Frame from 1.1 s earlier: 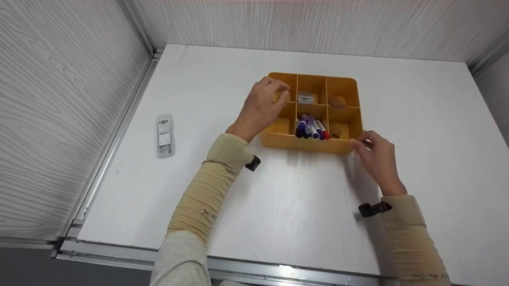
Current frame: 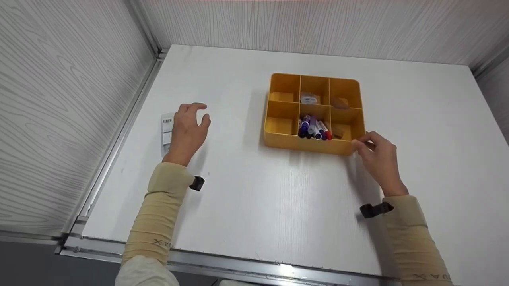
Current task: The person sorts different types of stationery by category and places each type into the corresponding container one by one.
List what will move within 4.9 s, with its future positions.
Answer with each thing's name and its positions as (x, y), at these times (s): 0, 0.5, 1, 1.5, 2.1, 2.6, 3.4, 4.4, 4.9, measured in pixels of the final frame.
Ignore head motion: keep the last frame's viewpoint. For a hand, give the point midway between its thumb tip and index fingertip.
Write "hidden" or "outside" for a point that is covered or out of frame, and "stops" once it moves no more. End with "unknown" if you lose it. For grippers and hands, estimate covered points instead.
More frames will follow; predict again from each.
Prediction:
clear plastic case with white label: (168, 133) (168, 133) (169, 134) (171, 134) (173, 133) (185, 127) (215, 110) (283, 92) (305, 87)
left hand: (204, 108) (176, 123) (170, 133) (169, 136) (165, 136) (175, 129) (208, 115) (272, 95) (295, 88)

